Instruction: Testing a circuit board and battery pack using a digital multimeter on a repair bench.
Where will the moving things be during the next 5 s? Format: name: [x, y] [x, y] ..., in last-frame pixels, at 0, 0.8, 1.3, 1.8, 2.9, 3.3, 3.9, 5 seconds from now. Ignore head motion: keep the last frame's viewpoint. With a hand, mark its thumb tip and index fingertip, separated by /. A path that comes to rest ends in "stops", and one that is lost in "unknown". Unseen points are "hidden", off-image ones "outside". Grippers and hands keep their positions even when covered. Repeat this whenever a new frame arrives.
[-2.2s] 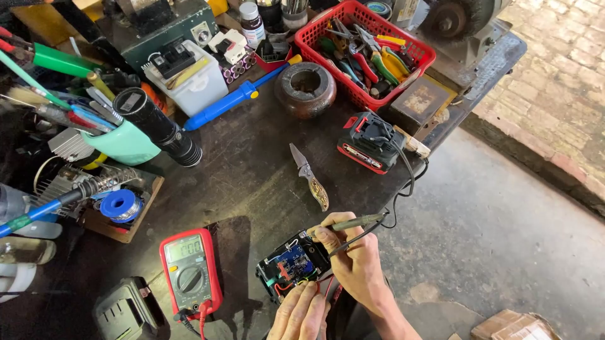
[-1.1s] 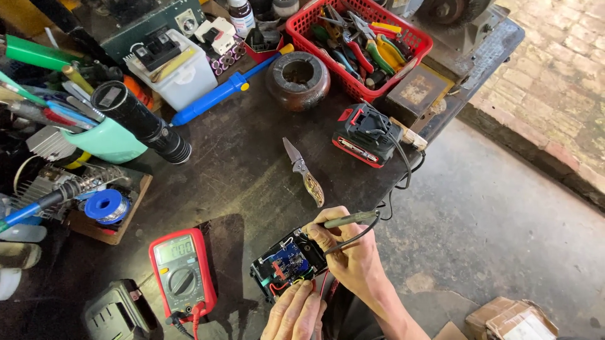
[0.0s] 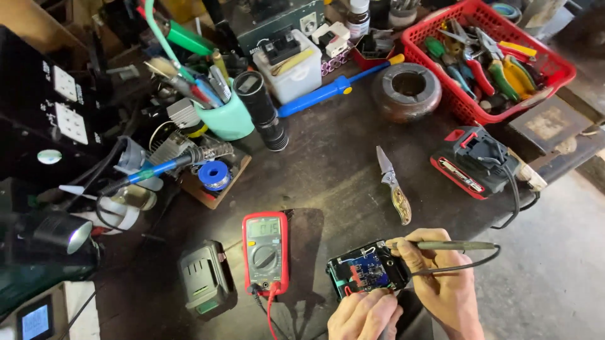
red-tipped multimeter probe: hidden outside outside [257, 286] [262, 277] [260, 281] [371, 338] [370, 336]
black multimeter probe: [444, 246] [439, 253] outside outside [440, 333] outside [448, 264] [422, 248]
left hand: [397, 302]/[395, 299] [394, 331]/[400, 325] outside [252, 277]/[259, 284] [262, 274]/[272, 267] [263, 267]/[268, 263] [372, 334]/[375, 312] [384, 332]/[376, 306]
right hand: [404, 244]/[405, 243] [403, 258]/[403, 256] [460, 305]/[446, 292] outside [420, 338]/[423, 334] outside/[445, 322] [415, 260]/[411, 252] [391, 246]/[393, 251]

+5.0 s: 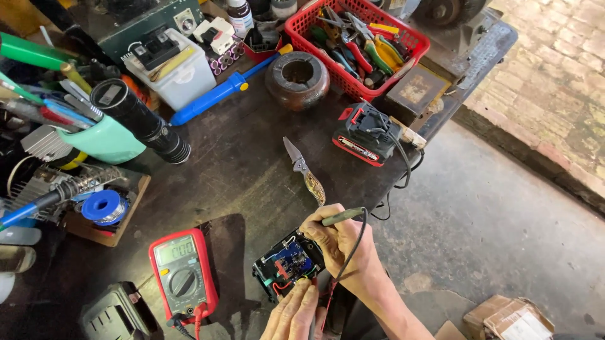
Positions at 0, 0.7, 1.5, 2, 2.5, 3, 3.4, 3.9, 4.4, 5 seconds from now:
red-tipped multimeter probe: [313, 316] [310, 310] [320, 278] [317, 274] [314, 292] [242, 256] [234, 247] [234, 247] [233, 249] [242, 248]
black multimeter probe: [337, 218] [344, 215] [348, 211] [348, 208] [346, 202] [389, 277] [385, 279] [386, 281] [386, 278] [381, 276]
left hand: [326, 307]/[313, 285] [322, 294]/[316, 275] [317, 288]/[318, 276] [315, 279]/[317, 276] [319, 279]/[320, 266] [267, 249]/[280, 243] [259, 238]/[277, 240] [259, 240]/[273, 240] [262, 242]/[274, 241] [268, 244]/[277, 240]
right hand: [309, 225]/[313, 228] [316, 220]/[317, 224] [318, 220]/[318, 220] [319, 219]/[319, 220] [317, 212]/[316, 219] [362, 272]/[355, 270] [358, 273]/[356, 274] [353, 274]/[350, 268] [353, 272]/[351, 268] [346, 271]/[344, 265]

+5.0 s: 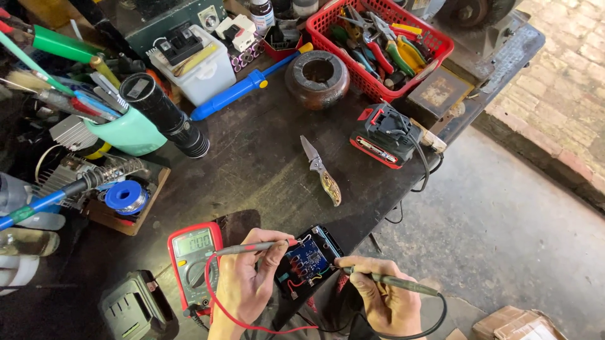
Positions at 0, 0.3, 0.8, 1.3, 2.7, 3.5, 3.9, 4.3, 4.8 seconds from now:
red-tipped multimeter probe: [255, 246] [258, 244] [267, 241] [268, 238] [266, 262] [302, 339] stops
black multimeter probe: [392, 281] [397, 279] [403, 281] [400, 278] [408, 276] [342, 232] stops
left hand: [281, 244]/[289, 241] [285, 242]/[292, 242] [292, 239]/[293, 247] [288, 238]/[290, 246] [288, 258]/[292, 257] [318, 330]/[307, 314] [320, 328]/[308, 317] [320, 325]/[309, 315] [320, 318]/[309, 305]
right hand: [357, 275]/[356, 269] [361, 274]/[360, 269] [368, 269]/[363, 276] [360, 273]/[361, 270] [371, 272]/[371, 272] [312, 241]/[313, 240] stops

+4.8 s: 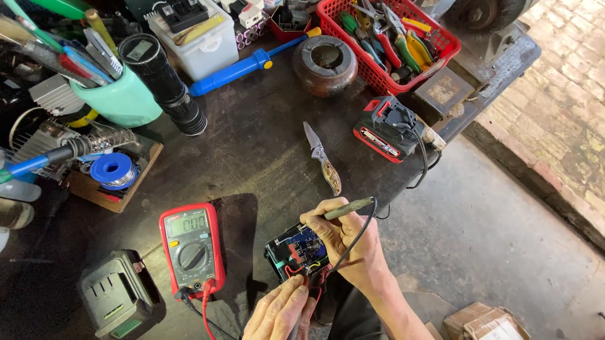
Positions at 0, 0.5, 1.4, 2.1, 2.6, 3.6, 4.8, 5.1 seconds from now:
red-tipped multimeter probe: [299, 314] [299, 311] [302, 303] [230, 266] [227, 267] [229, 267] [252, 256] [236, 312]
black multimeter probe: [344, 210] [343, 210] [348, 203] [378, 277] [369, 276] [368, 278] [377, 281] [372, 262]
left hand: [314, 296]/[304, 283] [314, 290]/[308, 277] [316, 276]/[314, 274] [261, 252]/[265, 245] [258, 253]/[259, 244] [260, 253]/[260, 246] [268, 244]/[271, 247] [254, 289]/[255, 283]
right hand: [311, 220]/[316, 219] [312, 218]/[317, 219] [316, 214]/[319, 217] [347, 271]/[342, 264] [334, 269]/[333, 262] [331, 271]/[332, 263] [332, 269]/[334, 266] [336, 260]/[330, 256]

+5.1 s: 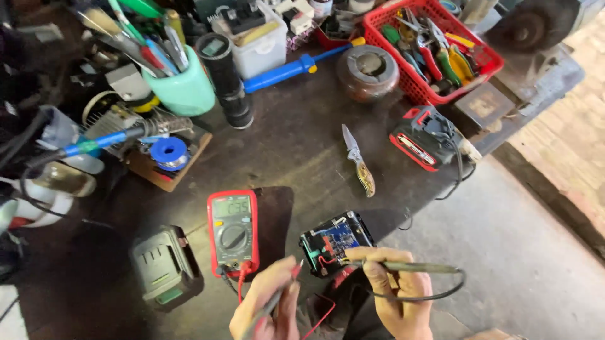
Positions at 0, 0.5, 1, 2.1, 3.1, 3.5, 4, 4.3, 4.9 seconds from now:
red-tipped multimeter probe: [274, 298] [299, 315] [304, 322] [308, 323] [290, 314] [289, 312] [293, 320] [212, 301] [287, 213]
black multimeter probe: [406, 267] [368, 235] [350, 219] [346, 213] [334, 211] [334, 209] [338, 211] [341, 285] [285, 206]
left hand: [292, 279]/[293, 274] [316, 303]/[313, 290] [319, 297]/[319, 292] [321, 293]/[319, 293] [317, 285]/[320, 287] [315, 284]/[320, 286] [324, 296]/[327, 291] [225, 276]/[233, 269] [230, 238]/[227, 234]
right hand: [371, 262]/[365, 258] [335, 237]/[332, 238] [320, 229]/[320, 235] [321, 229]/[322, 228] [332, 240]/[323, 226] [317, 233]/[325, 223] [327, 234]/[325, 226] [337, 278]/[325, 279] [346, 217]/[349, 190]

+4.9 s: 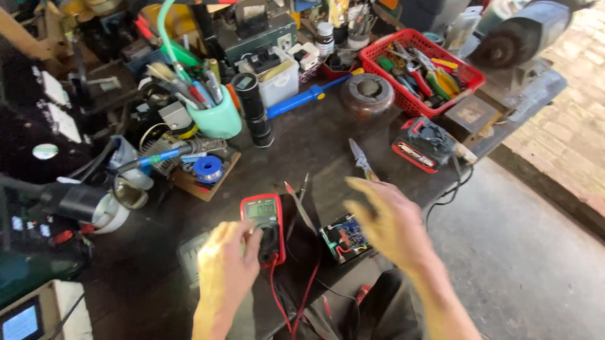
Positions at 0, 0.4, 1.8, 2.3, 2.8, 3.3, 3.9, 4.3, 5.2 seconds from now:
red-tipped multimeter probe: [301, 208] [301, 208] hidden hidden [435, 259] [430, 230] [359, 186] [406, 216] [408, 213]
black multimeter probe: [299, 200] [299, 200] hidden hidden [451, 255] [466, 239] [493, 212] [454, 187] [452, 205]
black and red battery pack: [423, 146] [423, 146] [423, 146] [432, 142] [414, 181] [413, 176] [413, 176] [406, 181] [407, 168]
black battery adapter with cable: [432, 137] [432, 137] [432, 137] [436, 145] [419, 182] [418, 175] [418, 175] [424, 179] [444, 158]
left hand: [255, 231]/[252, 228] [265, 234]/[256, 230] [447, 286]/[453, 294] [448, 168]/[444, 128] [435, 202]/[421, 141] [435, 246]/[435, 237] [377, 178]/[394, 175] [394, 213]/[400, 163] [394, 202]/[403, 179]
right hand: [349, 205]/[350, 182] [412, 248]/[409, 237] unknown

